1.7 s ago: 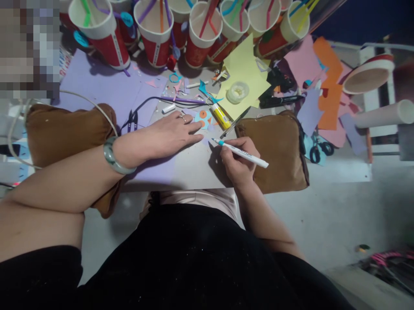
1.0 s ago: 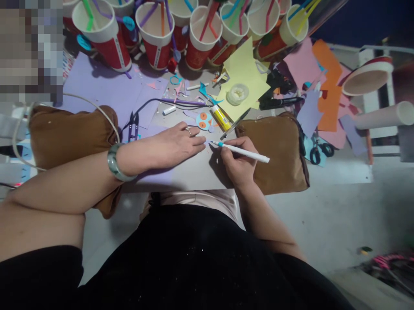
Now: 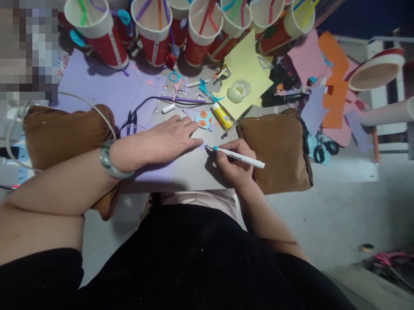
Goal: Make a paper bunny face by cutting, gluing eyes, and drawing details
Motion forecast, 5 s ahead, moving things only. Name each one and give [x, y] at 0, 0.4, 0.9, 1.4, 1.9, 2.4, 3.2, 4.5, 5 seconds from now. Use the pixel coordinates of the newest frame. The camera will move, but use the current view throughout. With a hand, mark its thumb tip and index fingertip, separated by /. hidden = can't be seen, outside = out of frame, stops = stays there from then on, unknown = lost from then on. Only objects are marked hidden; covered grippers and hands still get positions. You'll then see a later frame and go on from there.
white marker with teal collar: [236, 156] [237, 155] [223, 155] [229, 152] [238, 161] [229, 162] [233, 160] [232, 156] [229, 155]
left hand: [192, 144]/[198, 144] [190, 145]/[193, 149] [189, 147]/[193, 150] [190, 148]/[192, 150] [191, 147]/[192, 150] [191, 147]/[191, 150] [191, 147]/[191, 149] [189, 142]/[195, 143] [190, 142]/[195, 143]
right hand: [218, 150]/[220, 152] [219, 147]/[221, 147] [211, 145]/[206, 138] [218, 145]/[214, 136] [217, 153]/[217, 151] [209, 157]/[210, 157] [214, 154]/[215, 156] [213, 149]/[216, 152] [211, 149]/[212, 149]

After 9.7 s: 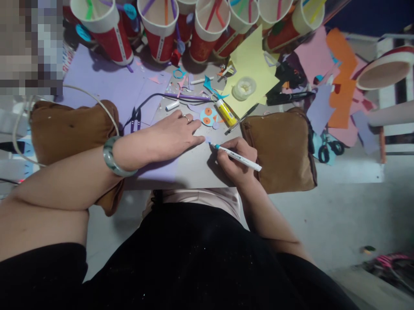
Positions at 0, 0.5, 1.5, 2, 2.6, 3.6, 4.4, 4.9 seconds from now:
white marker with teal collar: [235, 156] [246, 151] [239, 150] [236, 150] [236, 149] [251, 149] [240, 156] [243, 155]
left hand: [195, 141]/[200, 140] [195, 138]/[200, 139] [201, 168]/[207, 144] [198, 167]/[207, 143] [197, 166]/[207, 143] [191, 165]/[205, 144] [184, 161]/[202, 146] [189, 165]/[201, 154]
right hand: [220, 149]/[222, 152] [231, 140]/[229, 142] [221, 145]/[223, 146] [218, 144]/[220, 146] [218, 144]/[219, 145] [231, 139]/[234, 141] [219, 150]/[224, 153] [222, 148]/[228, 150]

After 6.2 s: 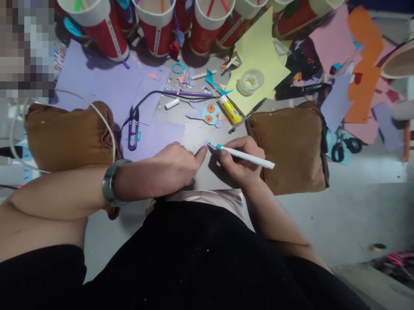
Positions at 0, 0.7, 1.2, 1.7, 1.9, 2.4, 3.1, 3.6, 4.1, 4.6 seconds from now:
white marker with teal collar: [241, 155] [237, 155] [236, 154] [238, 155] [236, 154] [237, 153] [250, 149] [239, 153] stops
right hand: [221, 149]/[225, 152] [217, 150]/[220, 151] [218, 149]/[220, 151] [219, 148]/[222, 152] [217, 148]/[220, 151] [217, 148]/[220, 151] [227, 141]/[229, 142] [222, 148]/[223, 151] [219, 149]/[219, 150] [221, 148]/[223, 150]

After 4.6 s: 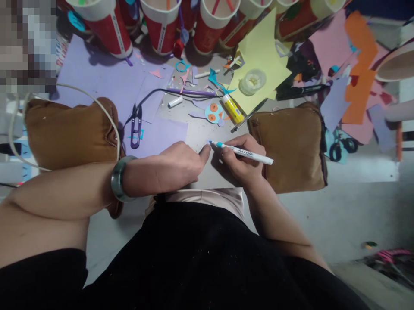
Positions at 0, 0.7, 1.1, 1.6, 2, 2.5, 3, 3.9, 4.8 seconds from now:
white marker with teal collar: [242, 152] [245, 153] [244, 153] [255, 150] [252, 146] [289, 101] [276, 99] hidden hidden
yellow paper sheet: [260, 63] [260, 63] [260, 63] [260, 63] [260, 63] [260, 63] [260, 63] [254, 64] [241, 78]
clear tape roll: [253, 82] [253, 82] [253, 82] [253, 82] [253, 82] [253, 82] [253, 82] [253, 82] [224, 84]
left hand: [193, 171]/[208, 145] [193, 170]/[209, 145] [193, 171]/[209, 145] [195, 172]/[209, 143] [199, 169]/[209, 140] [199, 163]/[207, 132] [200, 162]/[209, 135] [202, 159]/[204, 147] [202, 159]/[204, 147]
right hand: [224, 147]/[226, 149] [226, 146]/[228, 150] [227, 147]/[229, 150] [235, 141]/[238, 143] [239, 139]/[239, 131] [286, 117]/[300, 84] [290, 94]/[292, 86] [238, 79]/[269, 44] [245, 86]/[239, 82]

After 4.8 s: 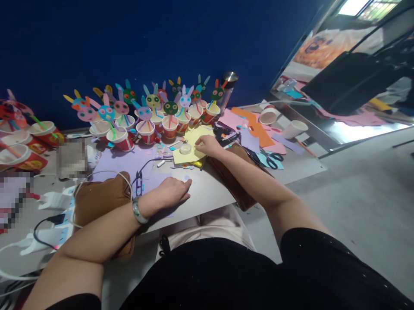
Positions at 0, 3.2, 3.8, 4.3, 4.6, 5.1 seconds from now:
yellow paper sheet: [193, 145] [253, 133] stops
clear tape roll: [185, 149] [175, 141] stops
left hand: [187, 194]/[187, 186] [179, 160]/[179, 160] stops
right hand: [197, 147]/[194, 146] [216, 131]/[216, 124] [186, 125]/[185, 119] [192, 128]/[190, 124] [203, 140]/[197, 139] [199, 139]/[199, 136]

